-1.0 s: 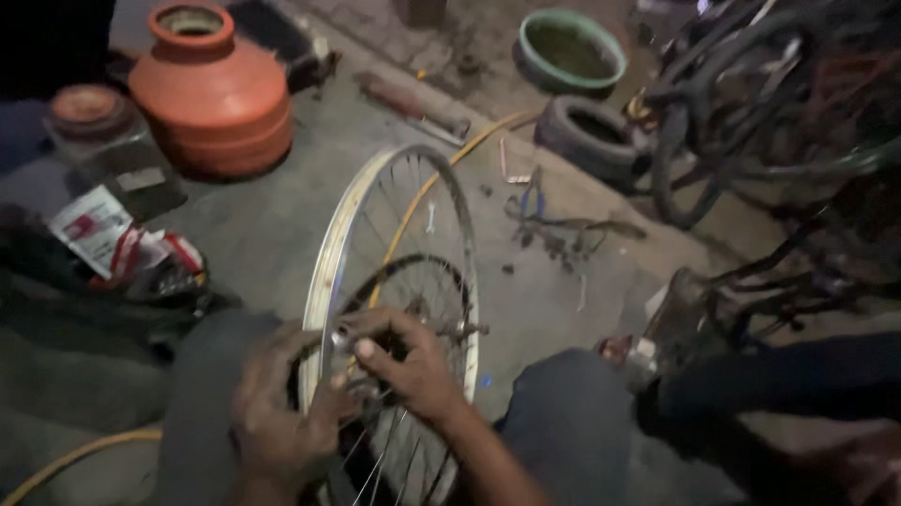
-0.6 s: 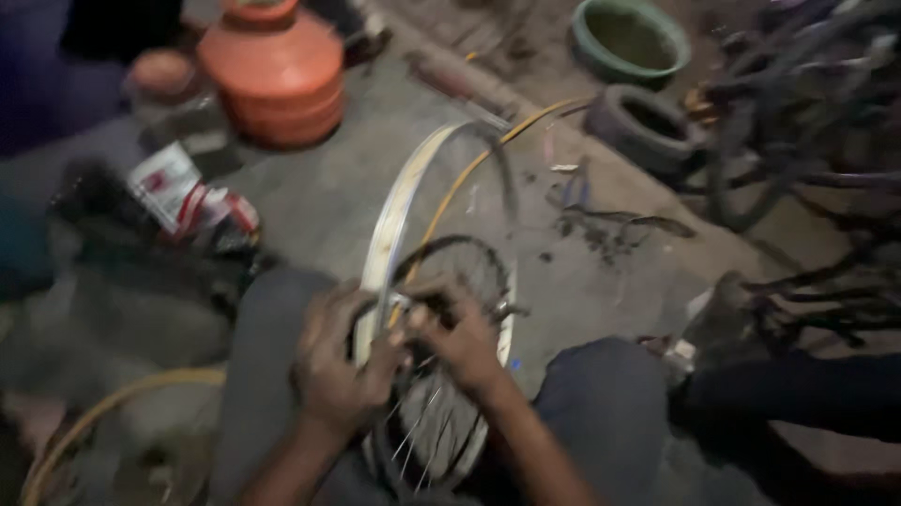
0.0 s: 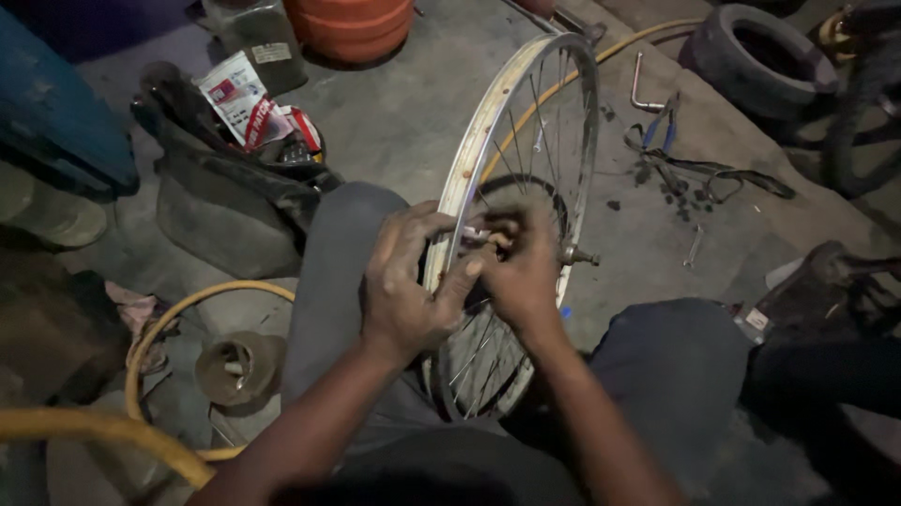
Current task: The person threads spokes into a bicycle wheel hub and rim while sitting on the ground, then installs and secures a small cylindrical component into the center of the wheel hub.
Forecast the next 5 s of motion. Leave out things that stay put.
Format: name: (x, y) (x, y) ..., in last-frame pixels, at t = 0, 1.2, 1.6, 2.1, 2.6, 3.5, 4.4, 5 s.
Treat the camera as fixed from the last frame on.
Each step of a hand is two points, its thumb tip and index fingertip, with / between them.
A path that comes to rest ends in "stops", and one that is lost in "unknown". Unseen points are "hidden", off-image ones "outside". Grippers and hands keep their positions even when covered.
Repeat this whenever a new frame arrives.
left hand: (483, 259)/(451, 220) (455, 242)/(451, 217) (459, 252)/(451, 222) (461, 257)/(445, 226) (464, 257)/(446, 226) (478, 255)/(430, 207) (466, 255)/(429, 215) (459, 246)/(422, 215)
right hand: (472, 244)/(491, 206) (476, 246)/(485, 224) (464, 266)/(472, 229) (458, 267)/(462, 227) (459, 263)/(462, 221) (474, 246)/(506, 221) (472, 246)/(478, 227) (463, 238)/(475, 221)

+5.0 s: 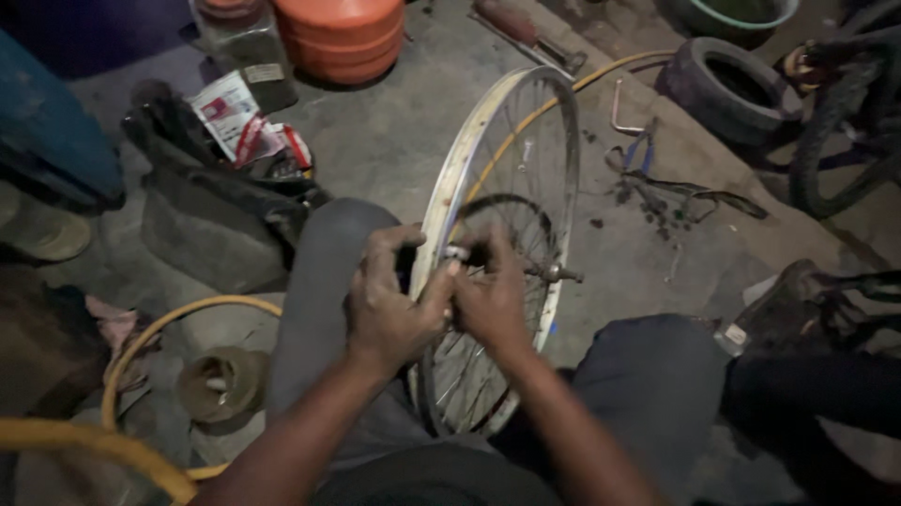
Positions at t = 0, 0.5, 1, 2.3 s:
silver spoked bicycle wheel: (497, 253) (498, 251) (508, 246) (524, 227)
small metal spoke wrench: (458, 253) (466, 248) (466, 252) (855, 255)
left hand: (447, 265)/(412, 236) (457, 265)/(420, 235) (463, 270)/(429, 233) (527, 229)/(508, 157)
right hand: (451, 257)/(462, 241) (457, 265)/(488, 237) (475, 264)/(487, 235) outside/(885, 227)

